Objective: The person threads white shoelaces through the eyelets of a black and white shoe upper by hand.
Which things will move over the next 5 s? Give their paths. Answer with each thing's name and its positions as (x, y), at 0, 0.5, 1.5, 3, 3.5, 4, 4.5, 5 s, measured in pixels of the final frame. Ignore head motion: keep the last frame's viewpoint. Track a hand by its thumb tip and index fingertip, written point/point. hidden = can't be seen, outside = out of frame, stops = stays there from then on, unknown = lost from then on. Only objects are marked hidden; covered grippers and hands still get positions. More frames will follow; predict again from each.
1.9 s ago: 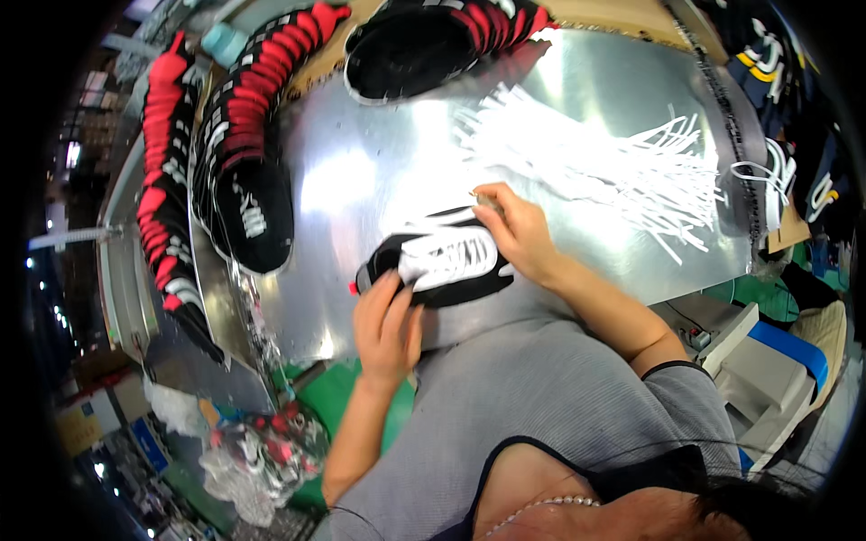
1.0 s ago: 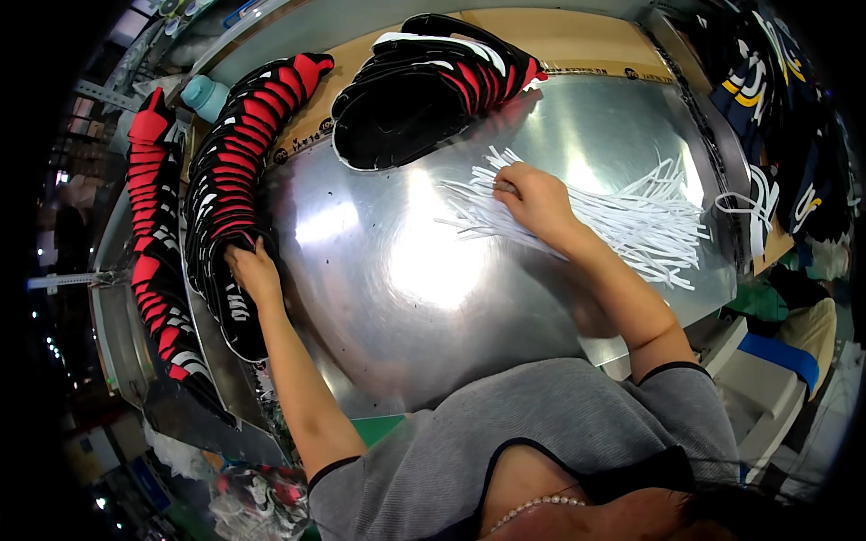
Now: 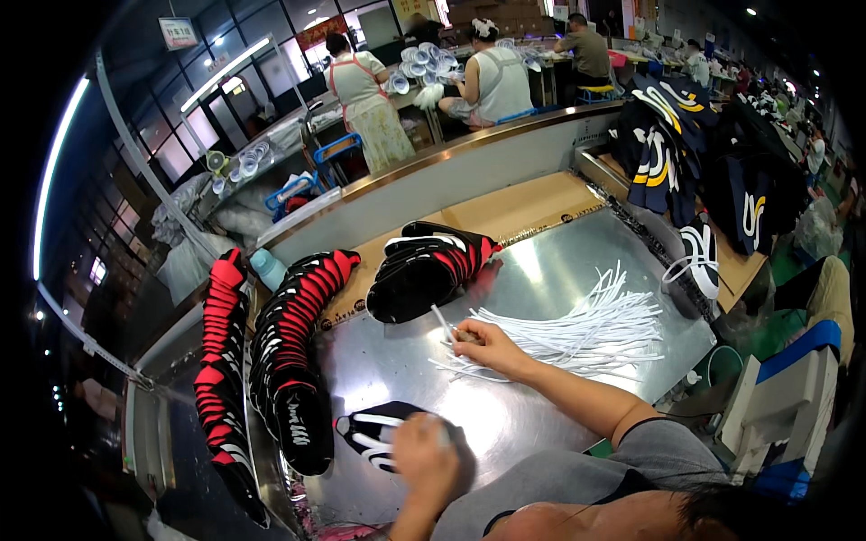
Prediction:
black and white shoe upper with red heel tab: (392, 436) (409, 433) (404, 421) (420, 440) (415, 424) (403, 413) (393, 404) (400, 409)
white shoelace: (457, 338) (456, 431) (445, 417) (511, 393) (453, 439) (450, 413) (435, 409) (462, 427)
small lacing hook tool: (465, 335) (457, 421) (456, 411) hidden hidden (472, 390) (447, 402) (511, 431)
left hand: (442, 438)/(436, 420) (413, 429)/(401, 425) (419, 414)/(432, 409) (438, 428)/(438, 418) (416, 420)/(420, 419) (428, 439)/(424, 427) (419, 423)/(417, 413) (410, 430)/(404, 419)
right hand: (452, 346)/(450, 342) (447, 427)/(447, 429) (441, 418)/(443, 420) (437, 419)/(436, 400) (447, 410)/(447, 388) (451, 400)/(455, 398) (433, 412)/(443, 418) (497, 449)/(499, 446)

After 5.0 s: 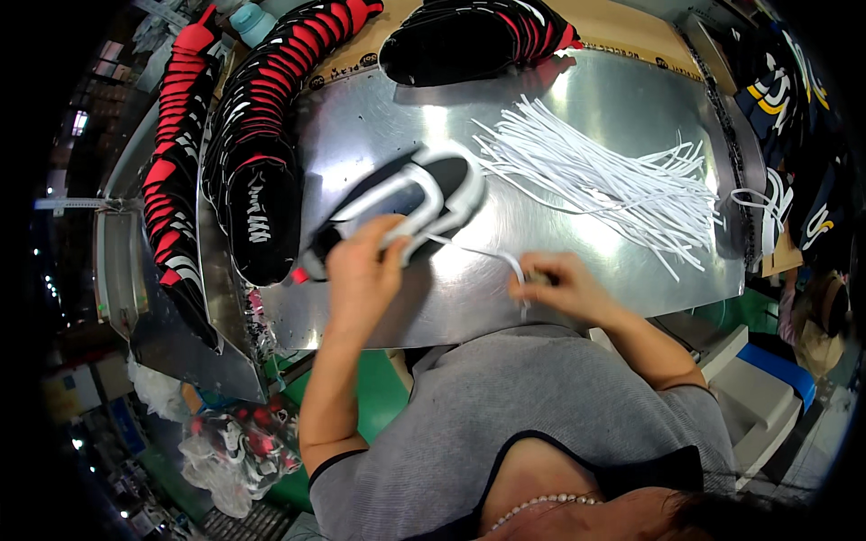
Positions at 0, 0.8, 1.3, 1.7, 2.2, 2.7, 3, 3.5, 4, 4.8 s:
black and white shoe upper with red heel tab: (399, 210) (412, 223) (416, 218) (411, 226) (416, 231) (421, 229) (420, 224) (424, 227) (438, 238) (428, 229)
white shoelace: (474, 250) (454, 217) (445, 211) (462, 229) (470, 284) (475, 283) (456, 268) (397, 237) (333, 259) (468, 241)
small lacing hook tool: (536, 277) (486, 244) (459, 227) (474, 242) (505, 194) (507, 202) (509, 202) (512, 199) (531, 211) (496, 212)
left hand: (401, 237)/(396, 221) (444, 212)/(430, 225) (447, 218)/(437, 220) (431, 250)/(438, 235) (431, 243)/(442, 251) (438, 232)/(442, 229) (392, 233)/(391, 228) (346, 257)/(346, 257) (200, 297)/(200, 297) (418, 246)/(413, 233)
right hand: (513, 297)/(514, 291) (469, 212)/(470, 203) (466, 234)/(470, 224) (489, 251)/(493, 233) (474, 226)/(485, 186) (480, 223)/(485, 194) (481, 216)/(489, 190) (486, 210)/(499, 192) (506, 215)/(512, 203) (470, 222)/(468, 217)

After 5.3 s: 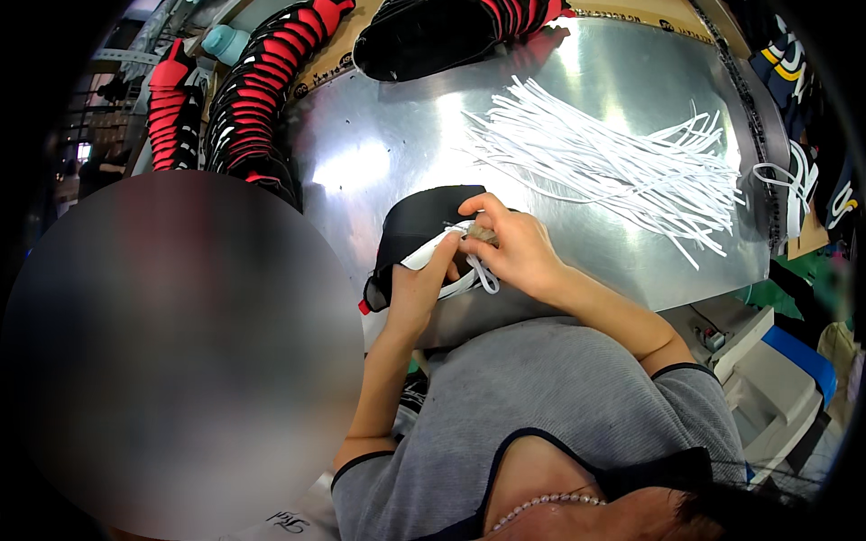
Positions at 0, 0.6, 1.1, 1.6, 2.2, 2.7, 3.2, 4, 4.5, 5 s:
black and white shoe upper with red heel tab: (426, 246) (428, 239) (435, 232) (442, 220) (449, 224) (443, 226) (438, 207) (445, 220) (449, 225) (445, 239)
white shoelace: (479, 268) (475, 262) (478, 257) (494, 251) (498, 229) (470, 237) (469, 210) (465, 215) (479, 247) (481, 237)
small lacing hook tool: (478, 231) (484, 230) hidden hidden hidden hidden (486, 166) hidden hidden (490, 200)
left hand: (452, 240)/(457, 248) (449, 238)/(451, 240) (449, 244)/(461, 254) (454, 231)/(468, 243) (465, 220)/(472, 219) (301, 309)/(308, 286) (457, 238)/(446, 234) (470, 242)/(467, 229) (473, 259)/(472, 256) (473, 253)/(445, 218)
right hand: (466, 243)/(469, 213) (482, 236)/(484, 229) (471, 239)/(478, 219) (491, 230)/(494, 214) (485, 183)/(485, 176) (465, 163)/(470, 153) (487, 171)/(483, 159) (476, 239)/(483, 226) (479, 241)/(469, 228) (466, 209)/(461, 197)

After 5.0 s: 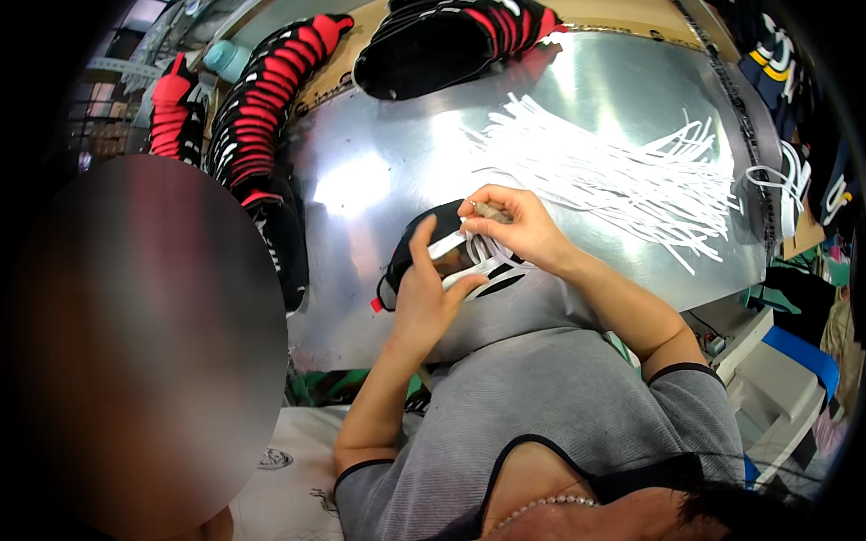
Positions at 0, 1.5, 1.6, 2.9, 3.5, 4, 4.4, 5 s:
black and white shoe upper with red heel tab: (447, 252) (446, 247) (446, 246) (433, 213) (449, 210) (442, 212) (446, 211) (447, 229)
white shoelace: (482, 249) (477, 259) (477, 260) (464, 223) (484, 224) (471, 210) (484, 202) (480, 236)
small lacing hook tool: (490, 212) (471, 245) (470, 246) hidden (525, 272) (496, 204) (506, 232) (488, 226)
left hand: (474, 264)/(446, 231) (464, 248)/(449, 225) (465, 248)/(451, 225) (452, 233)/(442, 219) (464, 231)/(461, 215) (479, 230)/(463, 219) (478, 228)/(462, 223) (471, 254)/(461, 250)
right hand: (466, 221)/(461, 210) (480, 248)/(486, 238) (481, 248)/(487, 238) (524, 312)/(523, 306) (500, 279)/(500, 278) (483, 210)/(484, 195) (509, 241)/(511, 235) (508, 248)/(510, 234)

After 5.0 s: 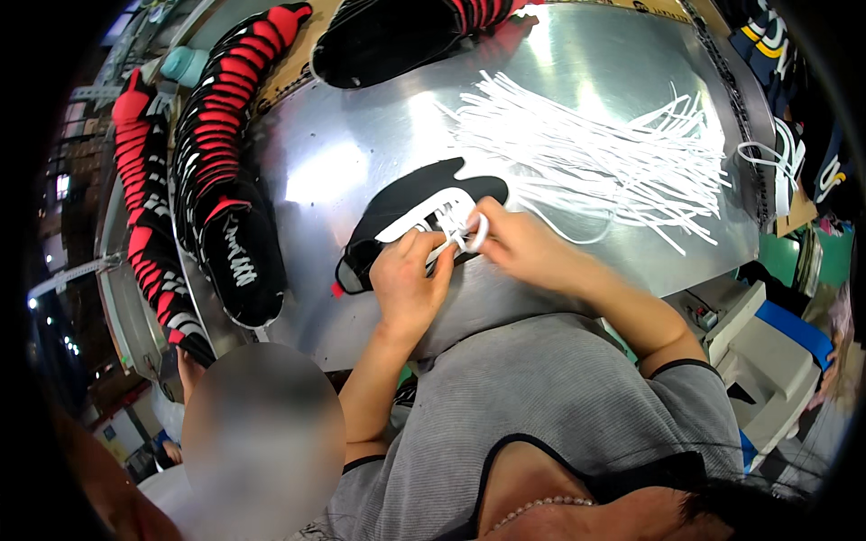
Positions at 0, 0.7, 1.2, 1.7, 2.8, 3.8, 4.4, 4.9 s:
black and white shoe upper with red heel tab: (422, 223) (402, 259) (396, 264) (386, 270) (398, 241) (391, 238) (400, 222) (409, 219)
white shoelace: (457, 229) (450, 267) (431, 259) (424, 272) (431, 248) (413, 238) (396, 235) (411, 239)
small lacing hook tool: (465, 219) (438, 214) (442, 219) (417, 231) hidden (448, 195) (455, 297) (453, 314)
left hand: (449, 248)/(438, 244) (440, 274)/(434, 271) (432, 277)/(394, 247) (409, 259)/(384, 249) (403, 249)/(387, 227) (391, 243)/(368, 211) (375, 210)/(365, 194) (379, 202)/(382, 195)
right hand: (488, 239)/(490, 224) (425, 225)/(412, 206) (424, 244)/(418, 233) (404, 249)/(404, 241) (439, 228)/(444, 215) (420, 211)/(414, 197) (426, 298)/(418, 299) (429, 314)/(421, 308)

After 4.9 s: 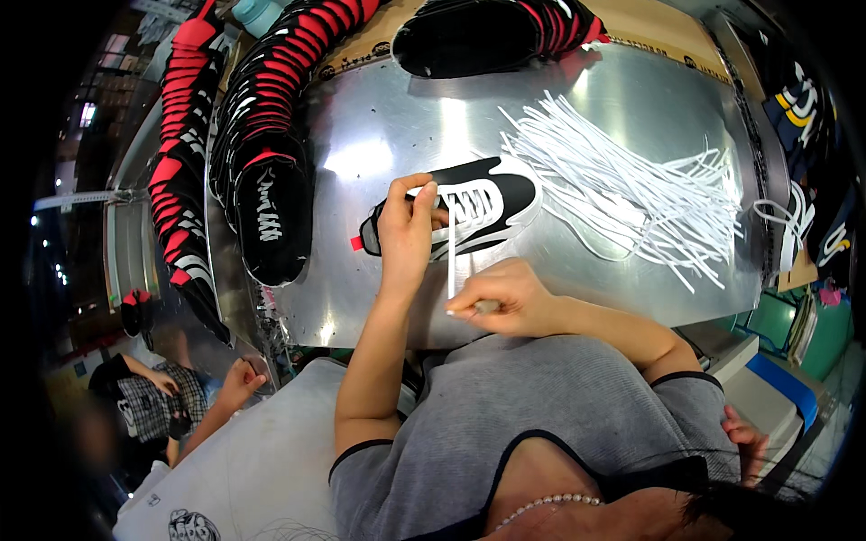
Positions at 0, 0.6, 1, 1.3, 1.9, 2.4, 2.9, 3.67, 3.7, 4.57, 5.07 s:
black and white shoe upper with red heel tab: (456, 211) (466, 215) (459, 218) (456, 217) (456, 212) (464, 214) (470, 228) (288, 261) (287, 251) (285, 155) (285, 155)
black and white shoe upper with red heel tab: (464, 42) (464, 42) (464, 42) (464, 42) (464, 42) (464, 42) (464, 42) (464, 42) (464, 42) (424, 108) (502, 189)
white shoelace: (459, 227) (480, 219) (474, 223) (472, 217) (474, 209) (481, 213) (502, 229) (277, 265) (275, 251) (271, 221) (269, 203)
white shoelace: hidden hidden hidden hidden hidden hidden hidden hidden hidden (653, 230) (616, 213)
small lacing hook tool: (484, 307) (504, 233) (509, 223) (499, 229) (505, 240) (523, 205) (540, 172) hidden hidden (690, 212) hidden
left hand: (433, 188)/(434, 183) (455, 240)/(452, 225) (478, 251)/(455, 231) (476, 250)/(457, 230) (474, 238)/(460, 227) (479, 249)/(476, 229) (437, 244)/(400, 230) (295, 199)/(279, 200) (295, 181)/(274, 186) (427, 143)/(424, 129) (486, 193)/(457, 185)
right hand: (461, 303)/(455, 295) (481, 236)/(484, 236) (484, 226)/(485, 227) (475, 233)/(478, 231) (500, 244)/(505, 236) (500, 241)/(504, 233) (525, 178)/(525, 161) (460, 202)/(465, 175) (459, 217)/(463, 188) (658, 224)/(660, 215) (648, 220)/(642, 212)

